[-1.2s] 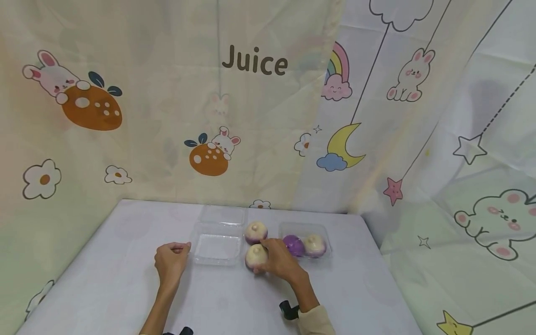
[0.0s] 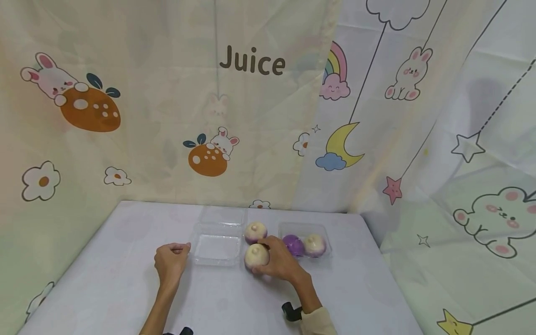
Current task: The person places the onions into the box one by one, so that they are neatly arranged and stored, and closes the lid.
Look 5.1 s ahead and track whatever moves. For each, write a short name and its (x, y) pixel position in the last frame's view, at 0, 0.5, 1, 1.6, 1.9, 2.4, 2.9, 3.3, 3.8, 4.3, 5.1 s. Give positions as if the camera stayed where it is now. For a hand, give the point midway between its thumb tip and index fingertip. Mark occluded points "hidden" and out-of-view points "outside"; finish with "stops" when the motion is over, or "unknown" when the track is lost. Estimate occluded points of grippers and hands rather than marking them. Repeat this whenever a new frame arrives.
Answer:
white and purple onion: (256, 257) (256, 256) (256, 255) (255, 254) (253, 252) (252, 251) (249, 251) (248, 249) (246, 248) (244, 248) (240, 247)
right hand: (256, 259) (255, 258) (255, 258) (254, 256) (253, 255) (252, 253) (249, 253) (247, 252) (245, 251) (243, 250) (240, 249)

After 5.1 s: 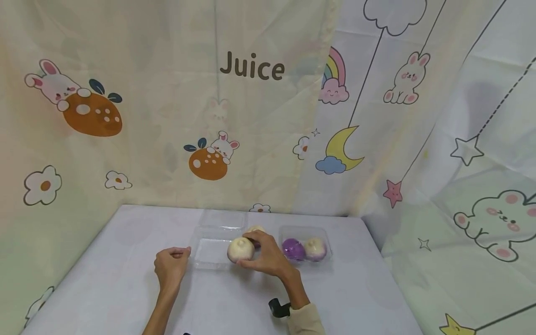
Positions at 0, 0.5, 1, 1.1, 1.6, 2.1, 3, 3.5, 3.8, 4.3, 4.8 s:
white and purple onion: (240, 250) (240, 250) (239, 250) (239, 250) (235, 250) (233, 250) (230, 250) (229, 250) (227, 250) (225, 249) (222, 250)
right hand: (240, 252) (239, 252) (238, 252) (237, 252) (234, 252) (232, 251) (230, 251) (229, 251) (228, 250) (226, 250) (223, 250)

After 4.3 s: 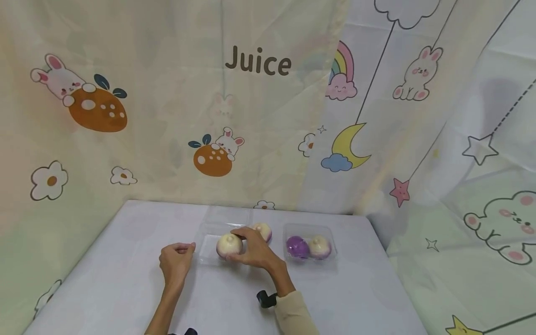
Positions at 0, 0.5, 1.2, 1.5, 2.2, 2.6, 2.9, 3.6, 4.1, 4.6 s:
white and purple onion: (229, 247) (226, 247) (221, 246) (218, 247) (215, 246) (213, 246) stops
right hand: (230, 247) (227, 247) (222, 247) (219, 247) (216, 247) (214, 247) stops

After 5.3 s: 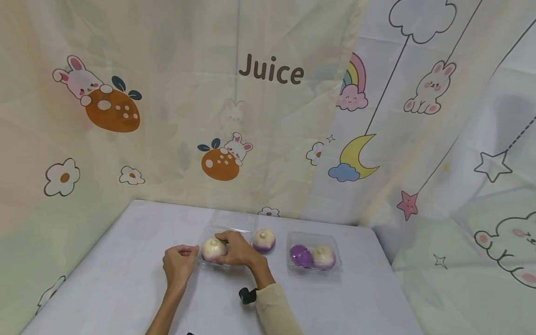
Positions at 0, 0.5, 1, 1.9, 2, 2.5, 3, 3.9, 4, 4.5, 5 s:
right hand: (214, 250) (215, 249) (223, 245) (248, 234) (249, 234) (257, 233) (261, 234) (266, 239) stops

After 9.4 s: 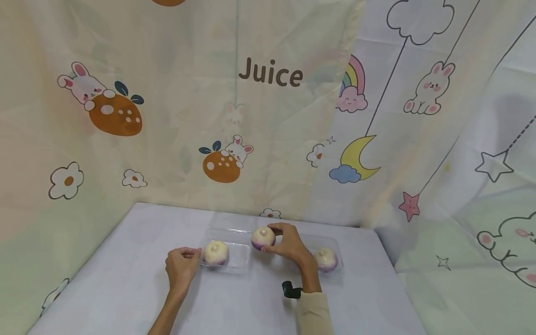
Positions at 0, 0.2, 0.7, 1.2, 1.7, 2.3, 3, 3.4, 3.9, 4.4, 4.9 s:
white and purple onion: (263, 239) (263, 239) (260, 241) (258, 241) (256, 242) (253, 243) (247, 245) (244, 246) (243, 246) stops
right hand: (265, 240) (265, 239) (263, 242) (262, 242) (259, 243) (256, 243) (249, 246) (246, 247) (245, 248) stops

